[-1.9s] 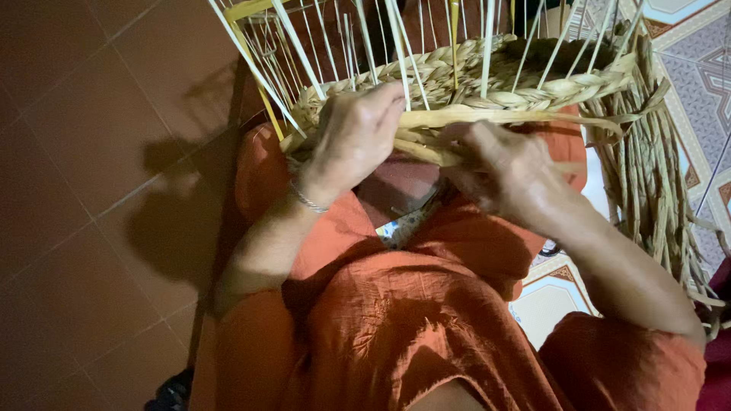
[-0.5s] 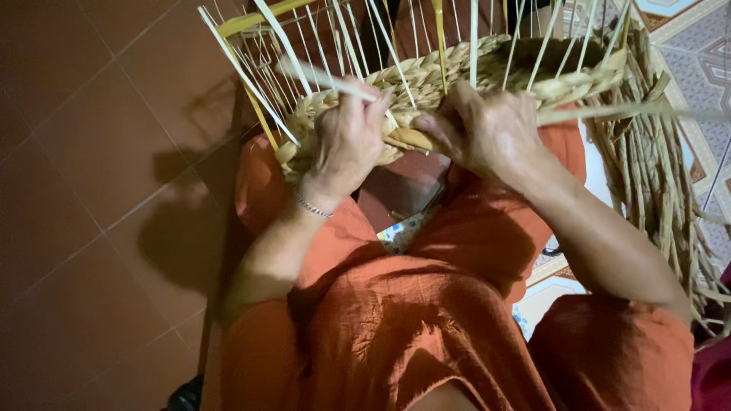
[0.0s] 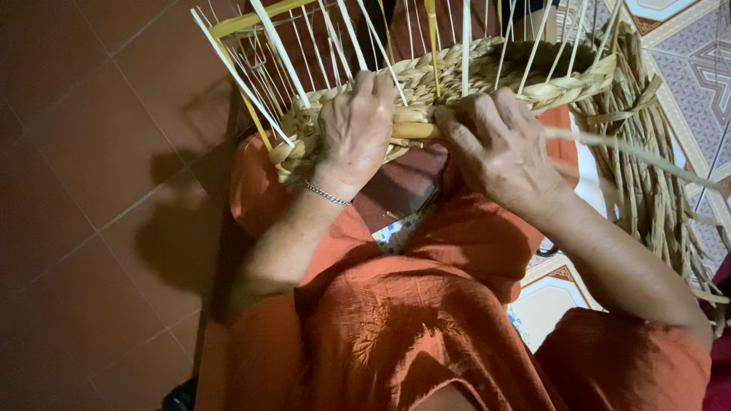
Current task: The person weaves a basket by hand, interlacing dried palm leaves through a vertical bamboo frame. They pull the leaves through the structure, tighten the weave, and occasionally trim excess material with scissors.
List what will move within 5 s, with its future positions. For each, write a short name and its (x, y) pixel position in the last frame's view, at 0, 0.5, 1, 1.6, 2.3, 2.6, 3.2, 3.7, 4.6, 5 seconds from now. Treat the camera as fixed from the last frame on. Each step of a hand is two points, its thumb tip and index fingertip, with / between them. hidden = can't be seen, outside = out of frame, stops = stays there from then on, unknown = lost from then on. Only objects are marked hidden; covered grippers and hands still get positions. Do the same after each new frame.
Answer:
woven basket with upright bamboo frame: (425, 78) (426, 72) (427, 75) (426, 78) (424, 77) (421, 79) (412, 77) (400, 80) (395, 103) (393, 98)
left hand: (378, 90)/(379, 73) (406, 135)/(415, 107) (411, 116)/(408, 107) (407, 88)/(396, 86) (407, 113)/(427, 77) (408, 98)/(403, 52) (436, 93)/(425, 82) (235, 97)/(253, 94) (219, 85)/(239, 95) (228, 74)/(247, 80)
right hand: (438, 138)/(439, 112) (452, 98)/(453, 92) (458, 107)/(473, 86) (457, 114)/(482, 122) (567, 97)/(557, 86) (455, 66)/(460, 49) (432, 65)/(432, 35) (491, 52)/(473, 10) (505, 139)/(502, 165) (547, 122)/(520, 139)

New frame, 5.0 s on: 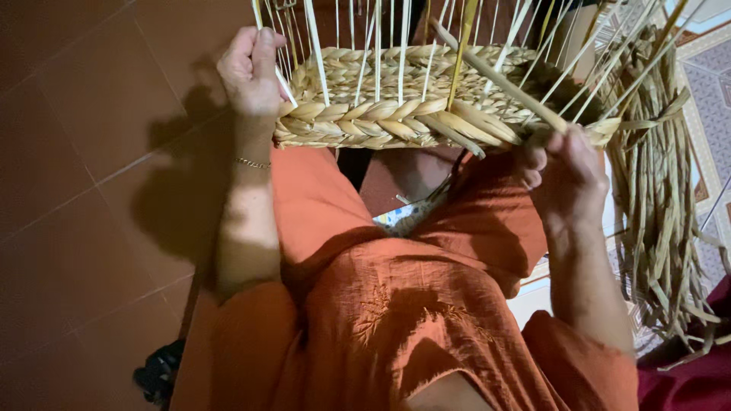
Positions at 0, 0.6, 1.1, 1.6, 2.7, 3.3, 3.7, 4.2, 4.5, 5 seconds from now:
woven basket with upright bamboo frame: (434, 82) (446, 77) (440, 76) (462, 72) (459, 81) (453, 83) (462, 81) stops
left hand: (264, 31)/(281, 41) (393, 76)/(395, 69) (478, 78)/(468, 80) (451, 121)/(494, 101) (473, 119)/(473, 115) (487, 91)/(508, 65) (483, 136)/(516, 110) (505, 114)/(510, 102) (496, 114)/(496, 118) (497, 97)/(524, 62)
right hand: (586, 131)/(554, 144) (579, 160)/(595, 147) (477, 148)/(500, 149) (480, 143)/(488, 139) (495, 101)/(529, 122) (512, 193)/(563, 150) (567, 132)/(593, 128) (576, 106)/(579, 105) (533, 111)/(576, 118) (576, 162)/(596, 155)

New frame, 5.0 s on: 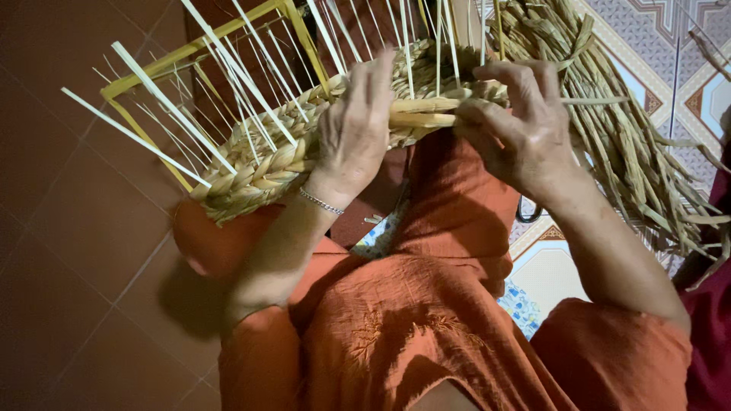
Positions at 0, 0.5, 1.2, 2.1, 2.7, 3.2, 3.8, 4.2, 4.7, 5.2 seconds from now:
woven basket with upright bamboo frame: (326, 103) (328, 107) (330, 109) (342, 98) (347, 95) (318, 108) (319, 112) (317, 116) (316, 113) (315, 109)
long wide dried leaf strip: hidden hidden hidden hidden hidden (656, 115) (580, 98) (567, 108) (570, 102) (552, 129)
left hand: (381, 93)/(381, 57) (420, 132)/(422, 112) (408, 101)/(402, 97) (391, 100)/(388, 97) (393, 103)/(389, 97) (385, 112)/(379, 101) (398, 139)/(389, 147) (402, 93)/(392, 93) (406, 99)/(420, 76) (401, 94)/(393, 81)
right hand: (463, 126)/(474, 113) (442, 76)/(455, 66) (426, 87)/(462, 81) (621, 104)/(613, 105) (603, 129)/(625, 120) (699, 30)/(693, 19) (419, 116)/(447, 101) (427, 118)/(446, 93) (443, 83)/(447, 83) (437, 105)/(435, 90)

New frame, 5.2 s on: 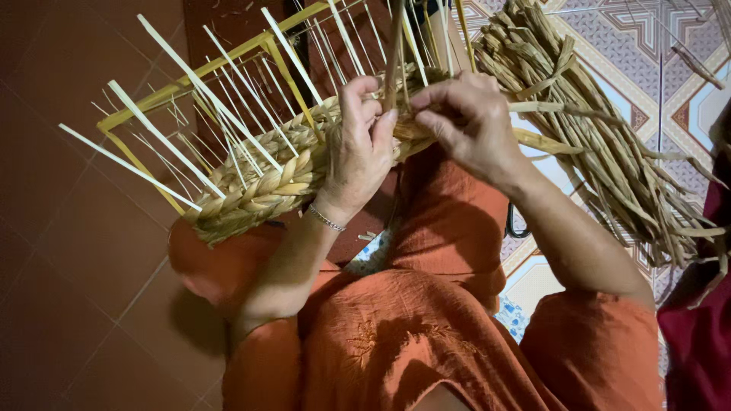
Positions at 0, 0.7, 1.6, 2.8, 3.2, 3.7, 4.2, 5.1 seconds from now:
long wide dried leaf strip: (535, 139) (462, 138) (516, 119) (502, 73) (566, 58) (573, 100) (546, 67) (541, 109)
left hand: (387, 108)/(379, 96) (406, 128)/(397, 124) (407, 105)/(417, 90) (425, 94)/(427, 87) (423, 119)/(416, 125) (418, 86)/(388, 37) (429, 94)/(437, 72) (453, 89)/(452, 74)
right hand: (421, 119)/(419, 105) (437, 95)/(471, 87) (515, 123)/(522, 115) (518, 34)/(495, 68) (440, 94)/(475, 83) (482, 94)/(503, 81) (510, 125)/(511, 96) (489, 75)/(482, 75)

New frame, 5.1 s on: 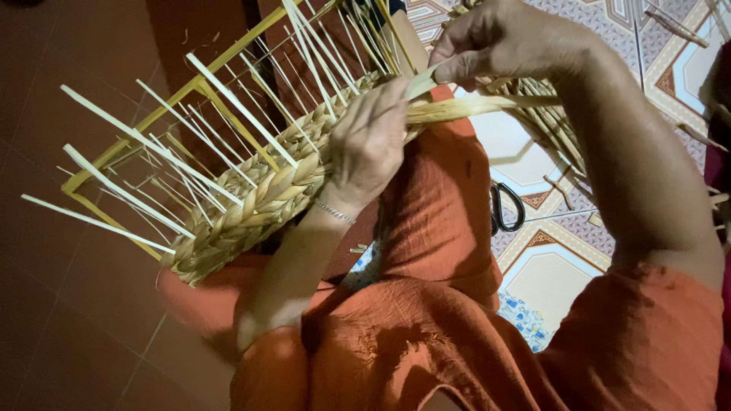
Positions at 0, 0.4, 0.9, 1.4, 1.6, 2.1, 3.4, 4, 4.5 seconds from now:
woven basket with upright bamboo frame: (268, 154) (267, 156) (268, 155) (268, 152) (271, 153) (274, 159) (275, 160) (280, 152) (249, 142)
long wide dried leaf strip: (497, 104) (445, 112) (475, 116) (484, 70) (429, 40) (385, 19) (430, 84) (501, 43) (485, 68)
left hand: (409, 95)/(404, 81) (404, 120)/(401, 127) (391, 89)/(367, 59) (410, 97)/(409, 71) (396, 101)/(395, 59) (434, 104)/(413, 97) (132, 254)/(87, 255) (131, 237)/(159, 234) (88, 201)/(114, 201)
right hand: (442, 77)/(437, 77) (411, 92)/(454, 74) (460, 99)/(478, 66) (502, 60)/(509, 43) (475, 6)/(476, 6) (416, 51)/(399, 40) (437, 14)/(429, 36) outside/(550, 17) (533, 35)/(510, 56)

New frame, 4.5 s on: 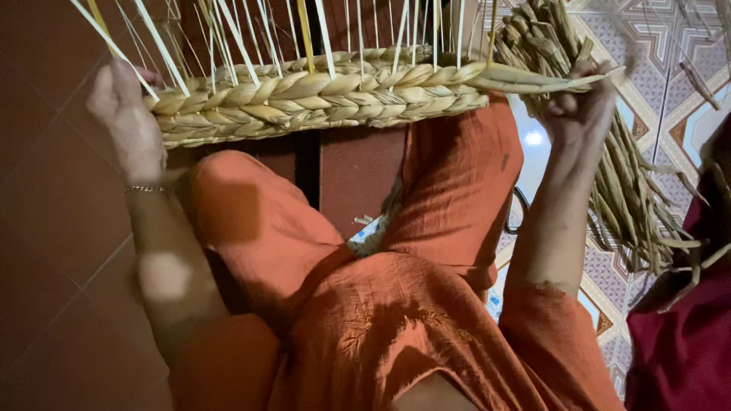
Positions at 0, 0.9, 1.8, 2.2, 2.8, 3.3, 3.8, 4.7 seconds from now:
woven basket with upright bamboo frame: (314, 71) (317, 83) (317, 75) (305, 78) (285, 53) (284, 91) (291, 96) (272, 95)
long wide dried leaf strip: (554, 80) (607, 80) (602, 127) (587, 129) (382, 108) (349, 148) (320, 156) (342, 149)
left hand: (123, 73)/(149, 85) (269, 113)/(247, 104) (465, 83)/(466, 91) (469, 69)/(455, 83) (207, 95)/(220, 101) (206, 147)/(190, 126) (226, 146)/(227, 138) (248, 153)/(232, 142)
right hand: (611, 62)/(584, 75) (496, 74)/(506, 72) (497, 68)/(491, 66) (502, 65)/(486, 72) (385, 59)/(389, 32) (369, 115)/(385, 78) (281, 112)/(235, 98) (265, 121)/(263, 128)

